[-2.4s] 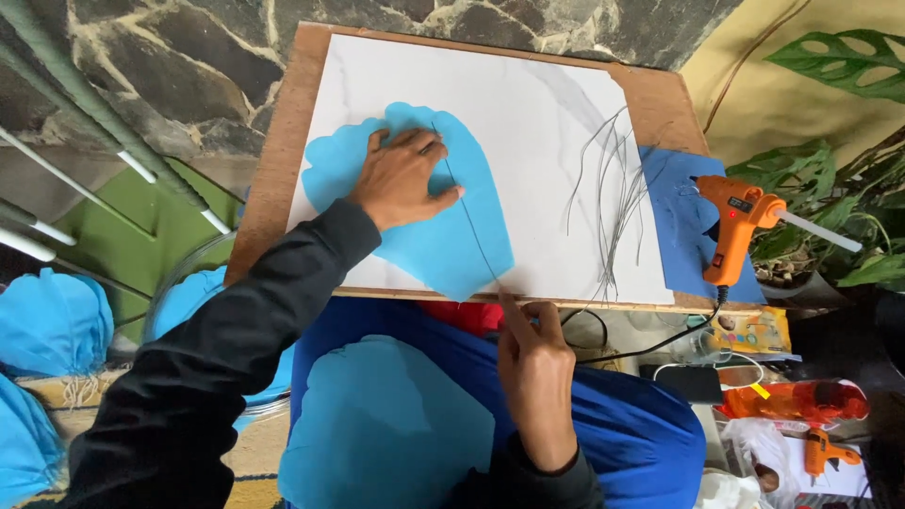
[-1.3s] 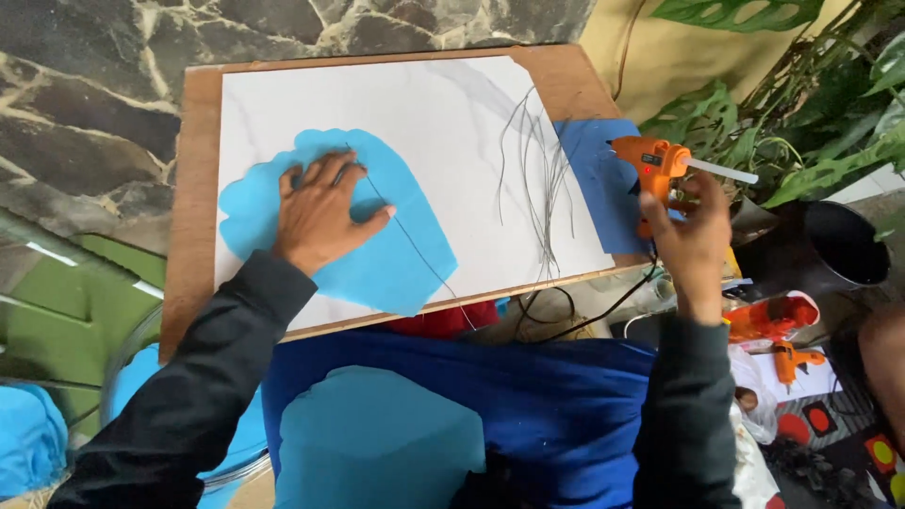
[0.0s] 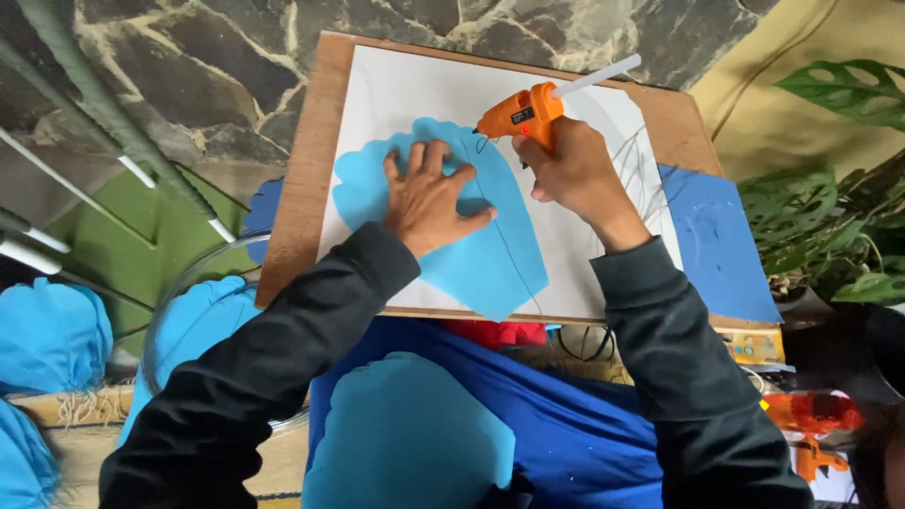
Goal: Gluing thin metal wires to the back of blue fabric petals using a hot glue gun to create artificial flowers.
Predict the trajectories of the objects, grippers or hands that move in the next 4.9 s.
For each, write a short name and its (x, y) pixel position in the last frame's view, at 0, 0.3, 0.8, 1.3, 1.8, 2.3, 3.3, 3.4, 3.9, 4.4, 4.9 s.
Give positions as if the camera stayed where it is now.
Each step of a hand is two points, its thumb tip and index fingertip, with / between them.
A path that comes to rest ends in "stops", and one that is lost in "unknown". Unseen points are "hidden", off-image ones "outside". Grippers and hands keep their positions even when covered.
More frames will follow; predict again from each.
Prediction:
orange hot glue gun with glue stick: (532, 113) (515, 114) (511, 111) (508, 110) (508, 111) (515, 117) (522, 126) (522, 126) (521, 129) stops
left hand: (489, 210)/(467, 182) (489, 207)/(464, 181) (490, 205)/(466, 176) (490, 205)/(468, 175) (491, 205)/(469, 174) (492, 203)/(469, 176) (494, 203)/(467, 175) (493, 202)/(465, 174) (492, 205)/(456, 166) stops
right hand: (527, 144)/(530, 155) (513, 142)/(521, 148) (512, 140)/(520, 137) (510, 141)/(519, 139) (512, 144)/(525, 140) (522, 146)/(535, 147) (525, 155)/(537, 162) stops

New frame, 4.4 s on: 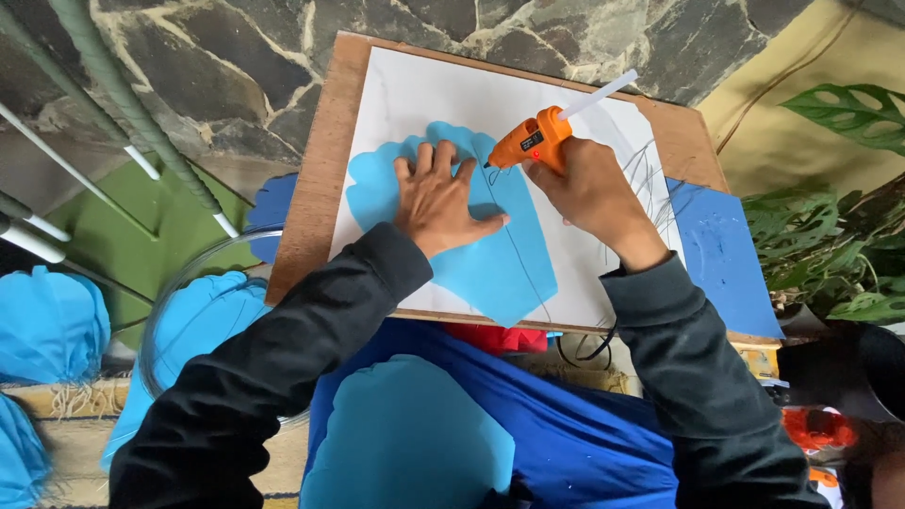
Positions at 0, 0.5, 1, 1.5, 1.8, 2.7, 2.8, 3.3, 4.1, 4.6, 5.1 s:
orange hot glue gun with glue stick: (537, 139) (540, 143) (539, 145) (542, 154) (547, 156) (554, 163) (554, 164) (553, 156) (550, 157) (558, 161) (610, 182)
left hand: (504, 211)/(469, 167) (503, 215)/(472, 165) (497, 210)/(463, 152) stops
right hand: (538, 166)/(552, 172) (541, 168)/(555, 175) (542, 171)/(556, 176) (547, 177)/(561, 184) (550, 178)/(567, 184) (556, 188)/(575, 191) (556, 188)/(575, 192) (552, 184)/(569, 189) (555, 183)/(572, 182) (560, 192)/(578, 192) (605, 185)/(590, 189)

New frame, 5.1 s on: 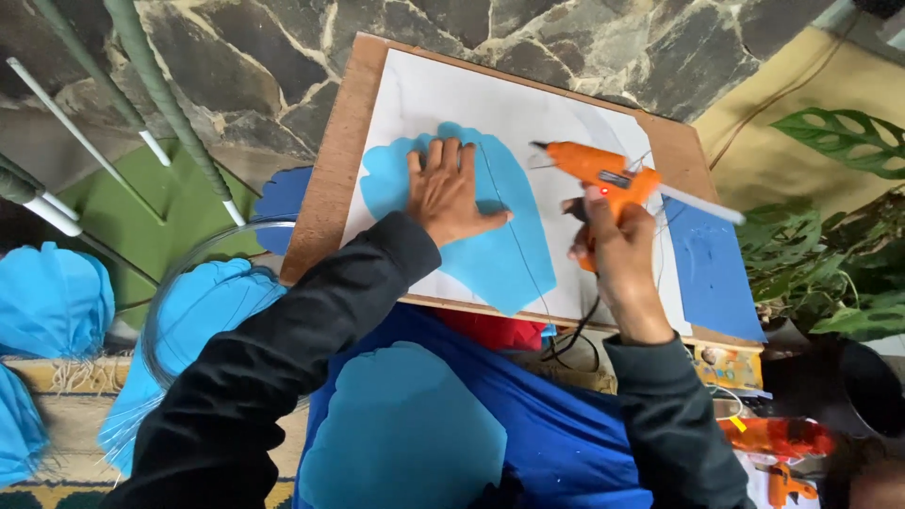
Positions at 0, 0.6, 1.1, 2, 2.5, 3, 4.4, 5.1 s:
orange hot glue gun with glue stick: (611, 184) (817, 233) (748, 249) (738, 253) stops
light blue scalloped fabric petal: (465, 216) (465, 216) (465, 216) (465, 216) (457, 207) (461, 206) (451, 216) (440, 226)
single thin metal wire: (512, 230) (509, 228) (516, 224) (518, 225) (512, 207) (514, 208) (499, 201) (498, 210)
left hand: (503, 212)/(471, 153) (501, 208)/(451, 151) (507, 199)/(445, 156) (508, 199)/(441, 153) (503, 194)/(442, 154) (501, 192)/(443, 155) (442, 137)/(461, 123) (441, 150)/(430, 163)
right hand: (606, 186)/(592, 192) (806, 242)/(779, 249) (733, 260)/(730, 269) (589, 229)/(588, 208) (521, 189)/(524, 172) (523, 210)/(529, 171) (512, 206)/(514, 173) (507, 219)/(489, 196)

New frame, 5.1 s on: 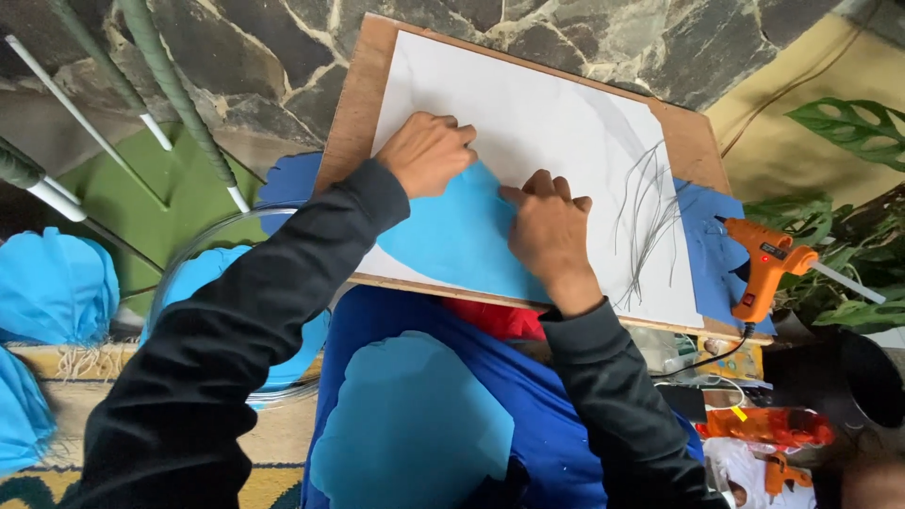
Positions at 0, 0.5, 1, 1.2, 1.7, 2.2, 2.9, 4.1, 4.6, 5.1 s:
light blue scalloped fabric petal: (455, 229) (453, 223) (445, 213) (446, 216) (447, 226) (445, 225) (448, 228) (451, 228) stops
single thin metal wire: (516, 212) (509, 204) (517, 204) (518, 210) (518, 220) (518, 218) (524, 223) (533, 226) stops
left hand: (458, 149)/(446, 162) (451, 172)/(460, 164) (438, 175)/(460, 163) (441, 177)/(455, 158) (443, 185)/(473, 171) (453, 183)/(476, 184) (450, 187)/(479, 193) (474, 201)/(484, 193) (476, 200)/(488, 183) (471, 210)/(478, 173)
right hand: (525, 222)/(507, 197) (520, 226)/(501, 189) (509, 238)/(501, 201) (512, 240)/(502, 205) (502, 243)/(495, 197) (507, 239)/(497, 198) (526, 261)/(519, 224) (530, 259)/(524, 223) stops

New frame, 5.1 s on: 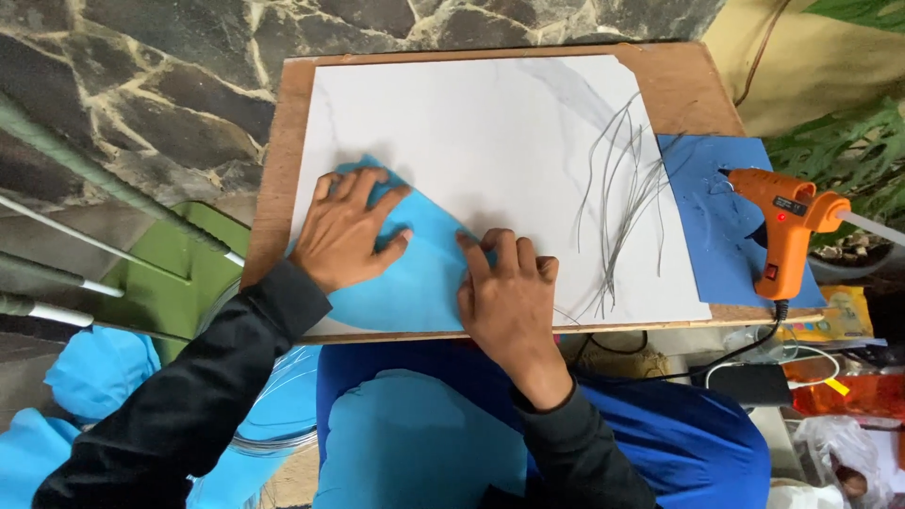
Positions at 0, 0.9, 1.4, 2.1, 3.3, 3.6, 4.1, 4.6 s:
left hand: (405, 235)/(405, 193) (409, 231)/(399, 181) (408, 233)/(393, 177) (407, 237)/(388, 176) (392, 222)/(375, 172) (391, 226)/(377, 174) (404, 232)/(409, 201) (390, 232)/(421, 205)
right hand: (474, 280)/(460, 240) (477, 279)/(463, 241) (478, 278)/(465, 241) (475, 279)/(463, 245) (473, 284)/(461, 247) (475, 284)/(462, 250) (471, 284)/(459, 250) (516, 397)/(510, 339)

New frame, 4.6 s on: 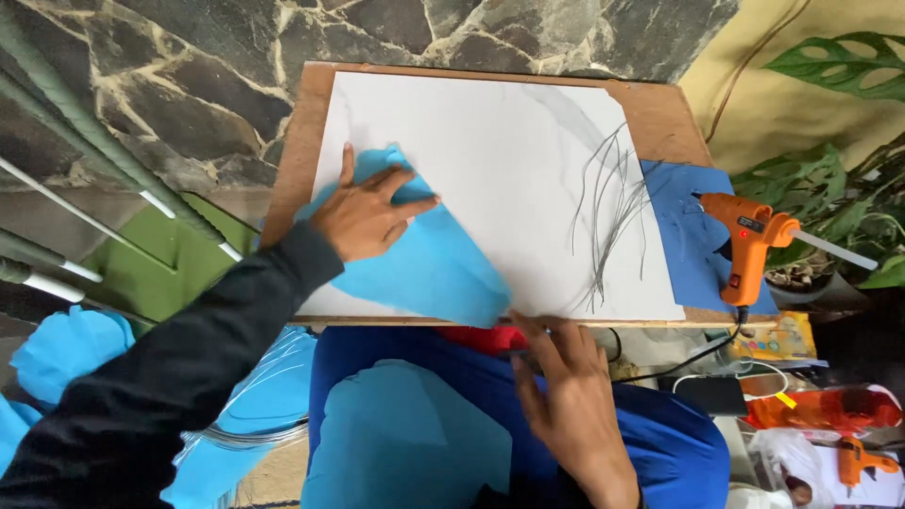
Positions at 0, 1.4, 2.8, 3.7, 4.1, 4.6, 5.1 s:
light blue scalloped fabric petal: (403, 243) (390, 235) (380, 232) (386, 229) (385, 244) (401, 258) (382, 268)
single thin metal wire: (468, 236) (457, 237) (449, 229) (457, 229) (458, 230) (469, 236) (428, 212)
left hand: (400, 222)/(431, 200) (436, 263)/(446, 242) (462, 305)/(473, 261) (455, 300)/(474, 259) (483, 296)/(480, 245) (405, 253)/(419, 201) (399, 265)/(378, 219)
right hand: (518, 366)/(515, 312) (515, 320)/(507, 305) (511, 301)/(495, 270) (696, 265)/(688, 267) (860, 458)/(840, 464) (738, 436)/(747, 426) (638, 353)/(638, 341)

